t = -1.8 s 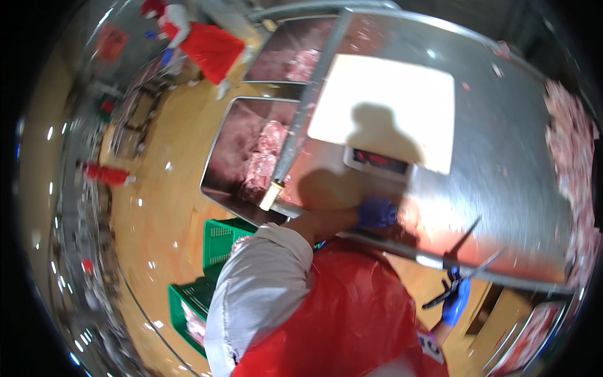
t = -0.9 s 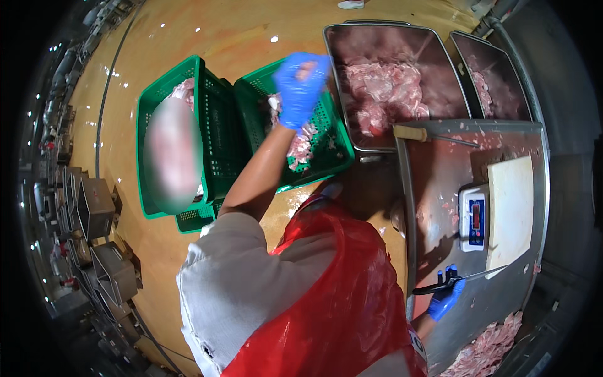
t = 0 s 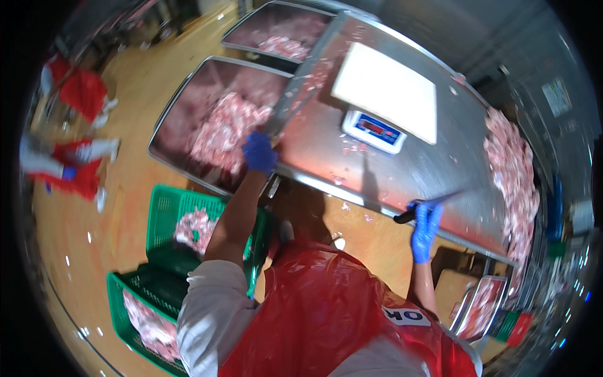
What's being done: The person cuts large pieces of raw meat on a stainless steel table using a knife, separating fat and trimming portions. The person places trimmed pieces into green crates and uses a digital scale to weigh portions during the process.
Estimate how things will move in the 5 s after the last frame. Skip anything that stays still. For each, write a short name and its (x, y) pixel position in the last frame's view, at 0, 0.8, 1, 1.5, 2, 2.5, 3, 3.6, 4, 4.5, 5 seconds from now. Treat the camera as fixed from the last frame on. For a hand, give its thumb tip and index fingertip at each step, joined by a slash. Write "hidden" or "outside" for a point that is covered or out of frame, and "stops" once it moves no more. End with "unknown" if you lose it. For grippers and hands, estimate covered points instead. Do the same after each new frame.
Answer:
black-handled butcher knife: (429, 204) (424, 228) (502, 222) (500, 236) (420, 207) (474, 241) (472, 246) (445, 203) (473, 240) (394, 201) (420, 201)
honing steel with cream handle: (280, 130) (431, 210) (462, 209) (475, 219) (480, 218) (474, 230) (484, 231) (483, 212) (456, 210) (392, 134) (288, 143)
left hand: (275, 146)/(260, 142) (374, 218)/(371, 214) (408, 214)/(411, 212) (427, 201)/(428, 200) (415, 251)/(411, 248) (409, 240)/(407, 237) (442, 197)/(441, 191) (412, 238)/(409, 235) (402, 212)/(401, 206) (338, 162)/(327, 154) (274, 181)/(271, 179)
right hand: (416, 201)/(414, 205) (424, 235)/(426, 232) (485, 218)/(486, 218) (478, 228)/(475, 231) (430, 232)/(431, 222) (467, 249)/(475, 243) (473, 248)/(470, 247) (438, 234)/(440, 224) (466, 242)/(462, 238) (408, 206)/(413, 211) (420, 216)/(416, 222)

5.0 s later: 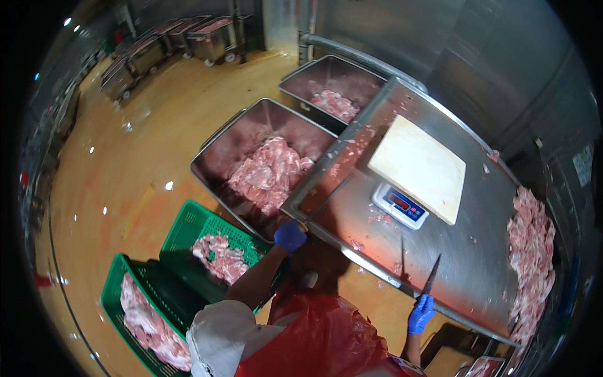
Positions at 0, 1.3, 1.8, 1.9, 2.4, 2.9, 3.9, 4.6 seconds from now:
black-handled butcher knife: (430, 281) (462, 367) outside outside outside (468, 374) (489, 305) (505, 271)
large slab of raw meat: hidden (535, 239) (527, 228) (524, 227) (525, 226) (521, 239) (507, 267) (492, 258)
flap of white fat trimming: hidden hidden hidden hidden hidden (537, 207) (461, 211) (449, 233)
left hand: (301, 231)/(299, 228) (493, 252)/(493, 250) (519, 232)/(520, 221) (518, 230)/(518, 218) (517, 227)/(514, 222) (504, 244)/(500, 239) (461, 239)/(459, 224) (468, 257)/(466, 234)
right hand: (425, 295)/(421, 300) (454, 370)/(449, 370) outside outside outside outside (484, 314)/(480, 317) (504, 273)/(500, 275)

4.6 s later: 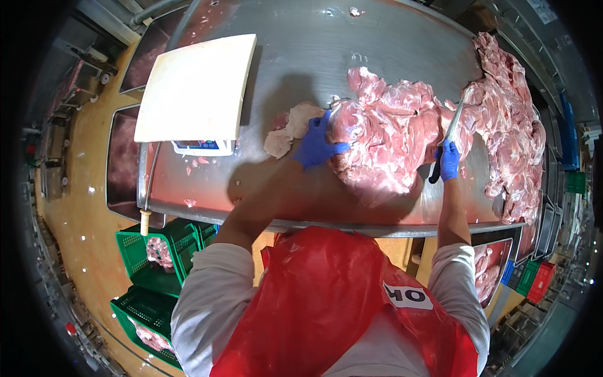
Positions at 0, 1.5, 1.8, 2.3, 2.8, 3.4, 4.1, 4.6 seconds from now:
black-handled butcher knife: (449, 137) (360, 204) (345, 132) (346, 170) (335, 194) (333, 144) (347, 187) (346, 216)
large slab of raw meat: (386, 137) (382, 136) (390, 134) (394, 133) (388, 144) (387, 146) (387, 150) (372, 149)
flap of white fat trimming: (292, 129) (302, 141) (309, 133) (310, 139) (309, 167) (302, 171) (303, 181) (307, 189)
left hand: (346, 147)/(330, 114) (326, 157)/(323, 145) (324, 134)/(327, 126) (334, 139)/(331, 131) (317, 142)/(318, 130) (327, 141)/(325, 140) (315, 166)/(323, 146) (309, 183)/(312, 176)
right hand: (447, 141)/(441, 145) (359, 229)/(364, 224) (338, 157)/(344, 157) (337, 198)/(346, 194) (333, 209)/(340, 209) (322, 169)/(332, 165) (347, 216)/(354, 211) (346, 217)/(351, 211)

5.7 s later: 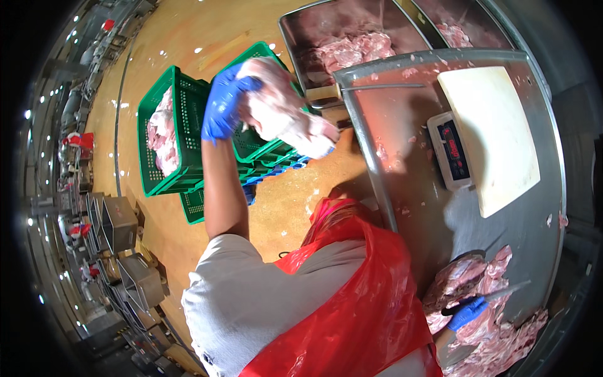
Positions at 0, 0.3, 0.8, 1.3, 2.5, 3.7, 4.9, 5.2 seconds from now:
black-handled butcher knife: (485, 298) (487, 312) (488, 316) (492, 317) hidden (329, 202) (338, 209) (314, 189)
flap of white fat trimming: (281, 108) (239, 106) (188, 116) (169, 130) (169, 130) (169, 130) hidden hidden
empty green plastic crate: (193, 206) (193, 206) (193, 206) (193, 206) (193, 206) (185, 260) (114, 182) (115, 158)
left hand: (262, 81)/(269, 74) (237, 95)/(234, 99) (139, 117)/(141, 113) (226, 160)/(226, 157) (225, 215)/(229, 220) (211, 298)/(210, 293) (116, 199)/(124, 196) (115, 163)/(124, 157)
right hand: (483, 296)/(476, 296) (489, 309)/(483, 308) (492, 312)/(486, 311) (498, 303)/(492, 302) (364, 233)/(368, 240) (333, 214)/(333, 219) (337, 221)/(336, 225) (321, 204)/(320, 211)

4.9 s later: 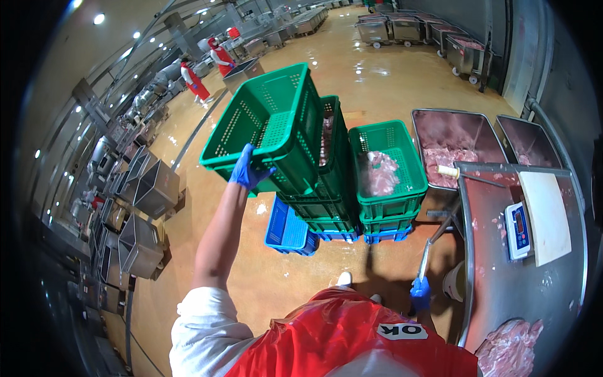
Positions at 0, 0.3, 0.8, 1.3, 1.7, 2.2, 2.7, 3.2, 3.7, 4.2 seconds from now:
black-handled butcher knife: (423, 269) (414, 244) (433, 279) outside outside hidden outside (472, 368) (498, 366) (483, 354)
large slab of raw meat: (509, 351) (509, 351) (509, 351) (509, 351) (502, 371) outside outside outside outside outside
empty green plastic crate: (267, 129) (274, 112) (469, 126) stops
smaller chunk of raw meat: hidden hidden hidden hidden (533, 350) (525, 349) (507, 352) (514, 345) (513, 335) (515, 331)
left hand: (252, 144)/(258, 149) (275, 119)/(281, 123) (318, 199)/(317, 192) (462, 305)/(476, 303) (507, 337)/(521, 335) (507, 357)/(507, 353) (515, 366)/(517, 367) (530, 337)/(530, 340) (509, 346)/(510, 347) (518, 334)/(521, 337)
right hand: (419, 279)/(415, 283) (414, 259)/(411, 265) (423, 299)/(424, 301) outside outside outside outside (467, 372)/(465, 373) (491, 364)/(491, 367) (483, 351)/(479, 352)

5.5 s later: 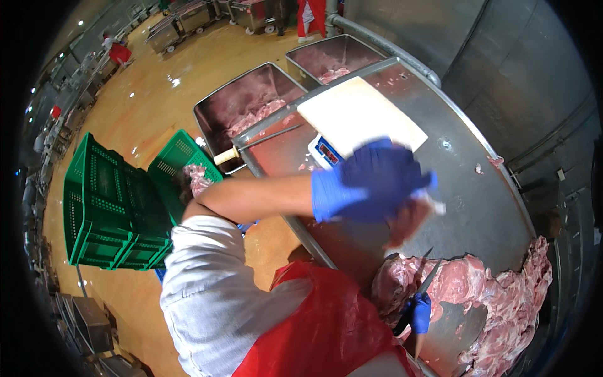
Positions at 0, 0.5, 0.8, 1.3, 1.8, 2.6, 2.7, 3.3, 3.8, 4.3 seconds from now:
black-handled butcher knife: (421, 290) (444, 310) (412, 355) (428, 314) (464, 297) (437, 311) (444, 304) (436, 297) (446, 289) (401, 301)
smaller chunk of raw meat: (410, 215) (412, 84) hidden hidden hidden hidden hidden hidden hidden hidden
left hand: (402, 196)/(423, 175) (428, 158)/(450, 151) (376, 287)/(402, 284) (377, 293)/(404, 289) (407, 308)/(419, 302) (446, 293)/(457, 285) (440, 294)/(451, 284) (440, 287)/(447, 278) (439, 275)/(441, 269) (441, 267)/(443, 262)
right hand: (419, 292)/(417, 295) (436, 314)/(431, 316) (410, 352)/(407, 352) (419, 317)/(418, 312) (455, 303)/(453, 302) (426, 313)/(427, 316) (432, 307)/(432, 310) (428, 299)/(428, 301) (434, 301)/(437, 301) (390, 309)/(392, 312)

